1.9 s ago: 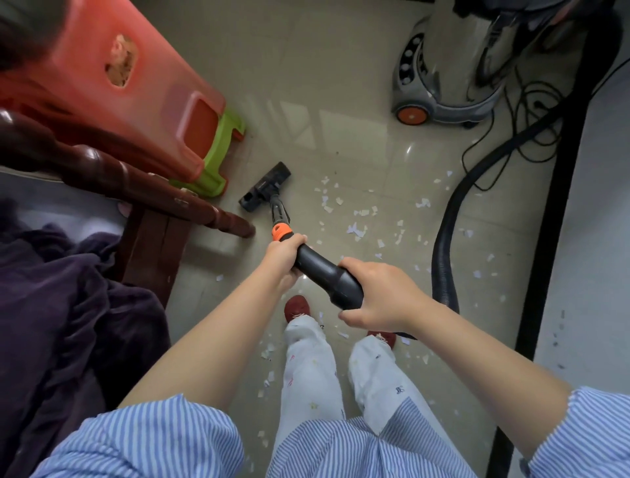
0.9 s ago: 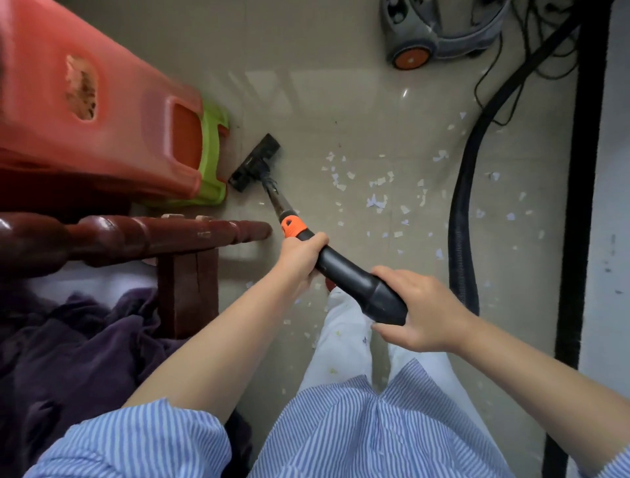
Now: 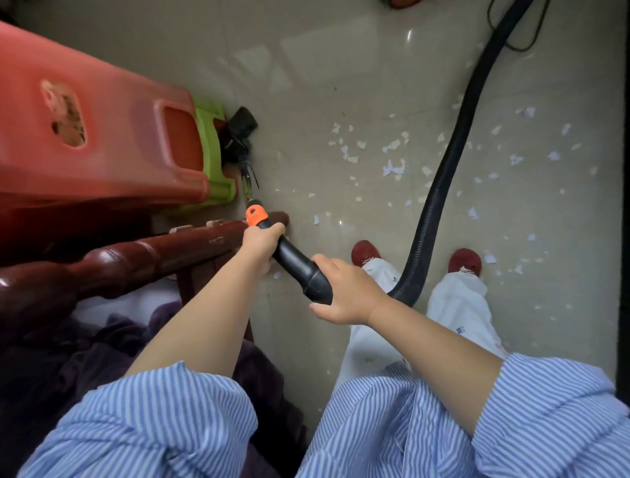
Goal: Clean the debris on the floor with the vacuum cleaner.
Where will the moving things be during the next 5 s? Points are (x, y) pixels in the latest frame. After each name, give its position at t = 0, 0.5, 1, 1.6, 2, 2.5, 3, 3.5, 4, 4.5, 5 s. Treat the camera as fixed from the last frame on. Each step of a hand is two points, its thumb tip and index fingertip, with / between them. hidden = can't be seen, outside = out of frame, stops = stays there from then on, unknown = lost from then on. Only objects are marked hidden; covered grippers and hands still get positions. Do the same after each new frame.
vacuum cleaner wand with floor nozzle and hose: (257, 215) (317, 211) (383, 212) (320, 144) (159, 28) outside outside outside outside outside outside
left hand: (281, 231)/(277, 233) (350, 220)/(338, 226) (402, 224)/(400, 228) (353, 165)/(347, 162) (196, 55)/(193, 59) outside outside outside outside outside outside
right hand: (307, 300)/(310, 259) (400, 308)/(395, 262) (470, 313)/(462, 266) (389, 220)/(387, 180) (212, 97)/(218, 66) (179, 1)/outside outside outside outside outside outside

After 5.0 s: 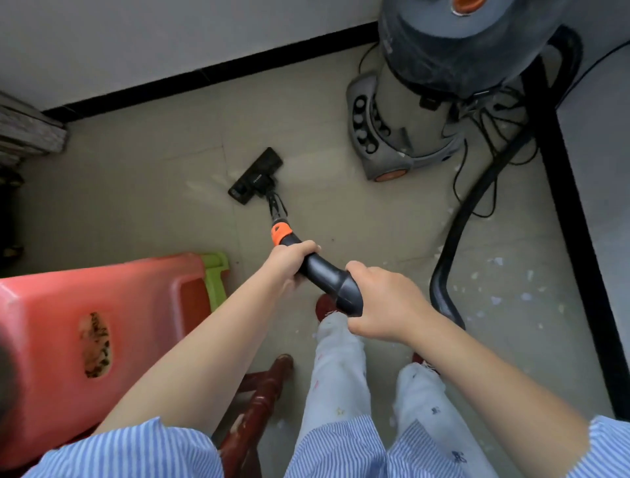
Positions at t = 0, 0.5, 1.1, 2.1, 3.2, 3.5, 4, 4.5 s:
vacuum cleaner wand with floor nozzle and hose: (282, 233) (455, 354) outside outside outside outside outside outside
left hand: (318, 252)/(312, 251) (478, 359)/(470, 363) (511, 474)/(494, 470) outside outside outside outside outside
right hand: (348, 312)/(351, 280) (559, 469)/(568, 428) outside outside outside outside outside outside

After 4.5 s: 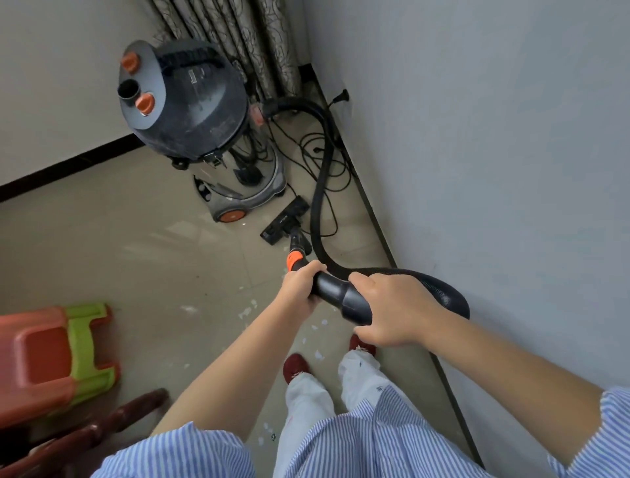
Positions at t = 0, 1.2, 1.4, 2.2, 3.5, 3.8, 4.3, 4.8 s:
vacuum cleaner wand with floor nozzle and hose: (295, 260) (297, 252) (303, 256) (295, 281) (286, 195) (263, 115) (251, 98) (277, 100)
left hand: (327, 271)/(318, 274) (324, 266)/(314, 268) (326, 272)/(319, 273) (323, 292)/(315, 295) (313, 203)/(309, 205) (295, 133)/(287, 128) (290, 118)/(288, 120) (302, 129)/(293, 133)
right hand: (347, 318)/(349, 281) (345, 339)/(350, 304) (340, 323)/(347, 289) (338, 344)/(339, 299) (336, 241)/(325, 195) (302, 144)/(295, 112) (275, 110)/(278, 85) (273, 149)/(302, 122)

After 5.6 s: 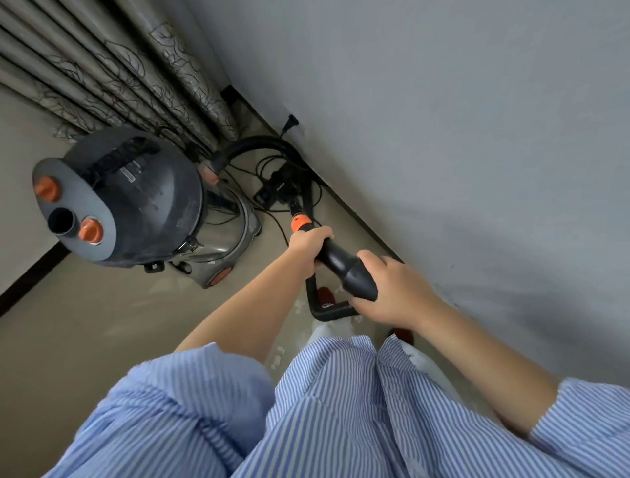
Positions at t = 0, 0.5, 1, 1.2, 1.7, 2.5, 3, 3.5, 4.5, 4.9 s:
vacuum cleaner wand with floor nozzle and hose: (301, 224) (301, 241) (294, 225) (298, 235) (417, 323) outside outside (409, 471) outside outside
left hand: (331, 238)/(322, 239) (329, 258)/(320, 260) (323, 237)/(313, 237) (327, 247)/(319, 249) (432, 309)/(414, 309) (411, 452)/(400, 453) (438, 476)/(425, 470) (433, 445)/(427, 449) outside outside
right hand: (344, 291)/(352, 252) (341, 318)/(350, 275) (334, 287)/(341, 242) (344, 312)/(350, 257) (521, 418)/(495, 340) outside outside outside outside outside

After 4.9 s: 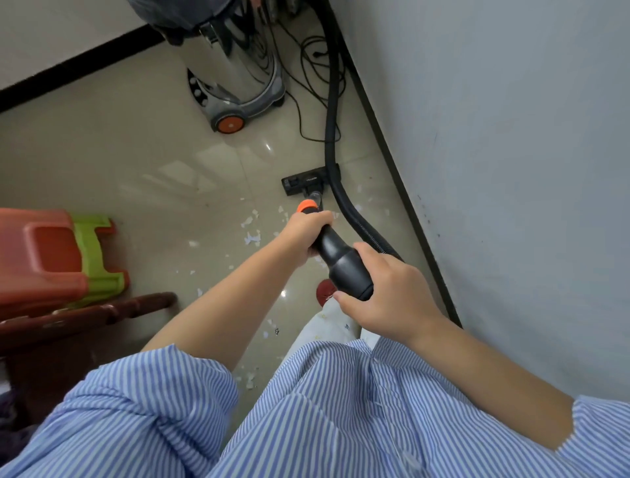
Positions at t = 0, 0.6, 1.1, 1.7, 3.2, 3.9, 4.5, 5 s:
vacuum cleaner wand with floor nozzle and hose: (308, 207) (233, 218) (219, 251) (310, 314) (328, 221) (361, 331) (387, 344) (304, 281)
left hand: (333, 222)/(325, 224) (264, 227)/(257, 230) (252, 251)/(247, 256) (339, 304)/(332, 307) (358, 233)/(350, 237) (387, 326)/(375, 326) (409, 332)/(402, 338) (334, 283)/(327, 289)
right hand: (330, 291)/(345, 252) (280, 286)/(283, 237) (271, 298)/(261, 255) (383, 376)/(363, 324) (397, 298)/(391, 255) (443, 408)/(417, 342) (497, 448)/(464, 377) (374, 360)/(365, 306)

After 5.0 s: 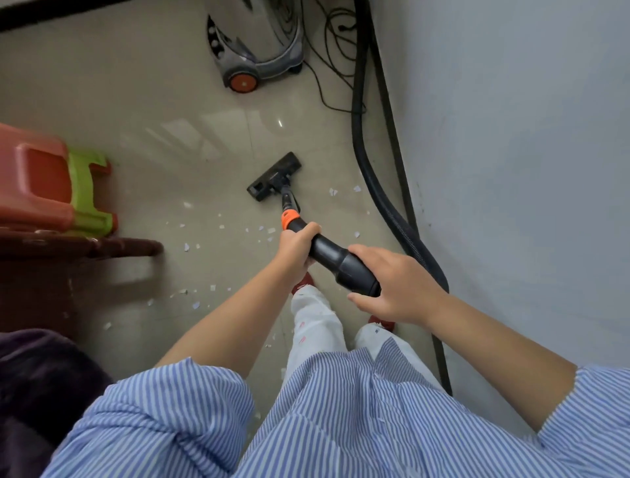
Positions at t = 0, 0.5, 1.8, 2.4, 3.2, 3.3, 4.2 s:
vacuum cleaner wand with floor nozzle and hose: (290, 219) (262, 200) (341, 256) (338, 259) (284, 166) (303, 175) (416, 260)
left hand: (320, 231)/(312, 235) (295, 217)/(287, 219) (370, 265)/(357, 262) (364, 275)/(352, 274) (304, 186)/(296, 182) (323, 195)/(315, 192) (434, 272)/(426, 266)
right hand: (345, 297)/(345, 250) (316, 267)/(316, 227) (410, 330)/(410, 307) (391, 322)/(396, 300) (324, 212)/(328, 198) (340, 228)/(346, 213) (471, 340)/(483, 320)

